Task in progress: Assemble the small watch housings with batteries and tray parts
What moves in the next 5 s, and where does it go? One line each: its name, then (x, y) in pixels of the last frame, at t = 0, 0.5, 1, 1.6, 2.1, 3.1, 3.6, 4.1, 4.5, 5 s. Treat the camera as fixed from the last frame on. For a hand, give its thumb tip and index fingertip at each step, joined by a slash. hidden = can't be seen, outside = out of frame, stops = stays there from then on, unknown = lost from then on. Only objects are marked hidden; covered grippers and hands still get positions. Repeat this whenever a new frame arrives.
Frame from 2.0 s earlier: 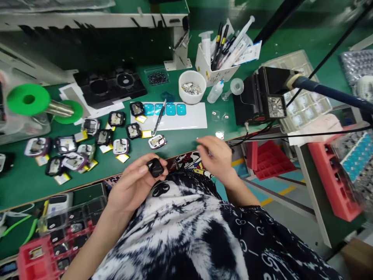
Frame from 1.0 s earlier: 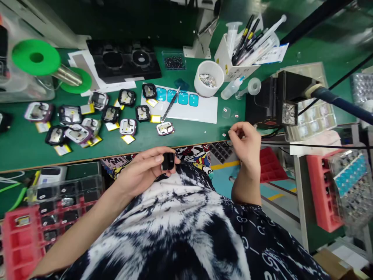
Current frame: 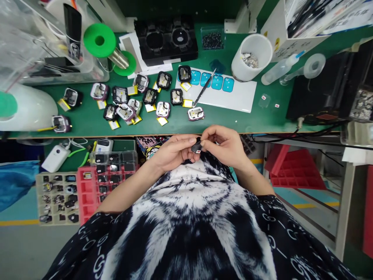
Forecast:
black watch housing: (196, 146) (196, 146) (197, 146) (198, 146) (198, 147) (123, 162) (122, 187) hidden hidden hidden
black watch housing with battery: (72, 97) (72, 97) (72, 97) (72, 97) (72, 97) (72, 97) (72, 97) (72, 97) (72, 93) (93, 115)
left hand: (198, 140)/(202, 145) (197, 139)/(201, 146) (198, 139)/(201, 145) (198, 140)/(203, 142) (200, 144)/(205, 143) (120, 167)/(124, 164) (127, 191)/(127, 189) (92, 146)/(94, 150) (80, 98)/(77, 90) (85, 118)/(81, 99)

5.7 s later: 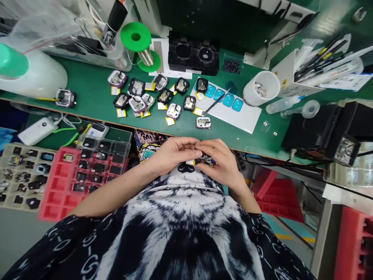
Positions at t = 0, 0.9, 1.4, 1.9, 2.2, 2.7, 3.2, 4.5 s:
black watch housing with battery: (197, 153) (197, 150) (199, 151) (200, 155) (200, 158) (199, 156) (198, 153) (193, 145)
left hand: (203, 153)/(205, 146) (200, 160)/(202, 142) (200, 162)/(204, 144) (200, 167)/(206, 148) (200, 170)/(207, 152) (200, 168)/(205, 149) (202, 164)/(203, 146) (189, 148)/(198, 135)
right hand: (197, 162)/(195, 147) (199, 161)/(203, 152) (202, 157)/(204, 151) (202, 162)/(206, 154) (202, 167)/(203, 160) (202, 164)/(205, 156) (203, 160)/(207, 151) (219, 153)/(226, 145)

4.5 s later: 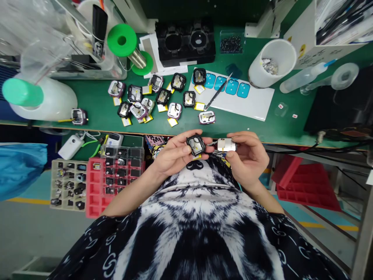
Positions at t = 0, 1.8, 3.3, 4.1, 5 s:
black watch housing with battery: (196, 145) (210, 151) (219, 157) (217, 156) (210, 149)
clear protective film with small tab: (281, 110) (281, 110) (287, 110) (295, 112) (216, 147)
left hand: (192, 148)/(201, 132) (213, 159)/(222, 147) (221, 153)/(225, 151) (221, 153)/(224, 151) (214, 152)/(213, 152)
right hand: (226, 149)/(232, 140) (213, 154)/(214, 143) (285, 115)/(282, 109) (289, 114)/(286, 112) (215, 155)/(207, 139)

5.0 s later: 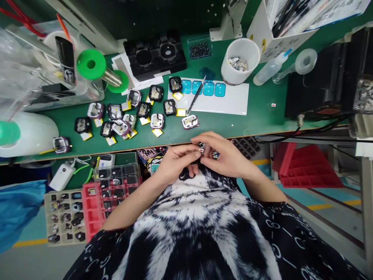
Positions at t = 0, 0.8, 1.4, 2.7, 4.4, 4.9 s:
black watch housing with battery: (198, 152) (194, 146) (196, 147) (197, 149) (122, 170) (119, 197)
left hand: (202, 154)/(202, 154) (187, 143)/(197, 135) (189, 147)/(197, 138) (192, 149)/(200, 140) (126, 172)/(127, 161) (122, 191)/(120, 192)
right hand: (205, 157)/(192, 143) (203, 147)/(207, 156) (200, 151)/(208, 160) (199, 151)/(208, 158) unknown

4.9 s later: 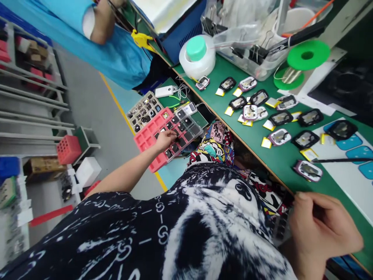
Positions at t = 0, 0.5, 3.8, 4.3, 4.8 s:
purple watch housing with battery: (202, 83) (202, 83) (202, 88) (230, 118) (267, 192)
left hand: (179, 137)/(177, 136) (179, 137)/(178, 137) (210, 91)/(205, 90) (238, 121)/(233, 104) (271, 189)/(271, 181)
right hand: (297, 193)/(301, 197) (298, 193)/(301, 196) (303, 198)/(290, 199) (303, 198)/(292, 201) (262, 196)/(276, 184)

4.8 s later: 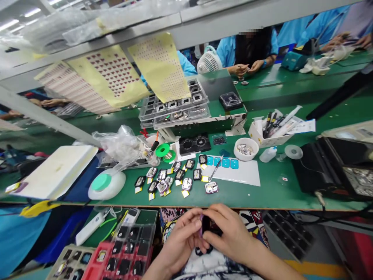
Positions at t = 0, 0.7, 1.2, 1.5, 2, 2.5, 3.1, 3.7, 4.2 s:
purple watch housing with battery: (203, 225) (207, 224) (206, 227) (209, 227) (208, 225) (206, 233) (207, 230) (209, 224) (209, 223)
left hand: (201, 221)/(204, 213) (205, 221)/(205, 209) (205, 226)/(205, 211) (205, 222)/(207, 210) (207, 223)/(210, 215) (205, 227)/(211, 218) (205, 229)/(209, 219) (210, 236)/(209, 214) (210, 236)/(210, 213)
right hand: (209, 231)/(201, 214) (204, 238)/(202, 215) (200, 246)/(200, 218) (201, 244)/(202, 218) (199, 247)/(205, 217) (207, 241)/(203, 219) (207, 238)/(207, 222) (215, 227)/(212, 220) (215, 226)/(213, 217)

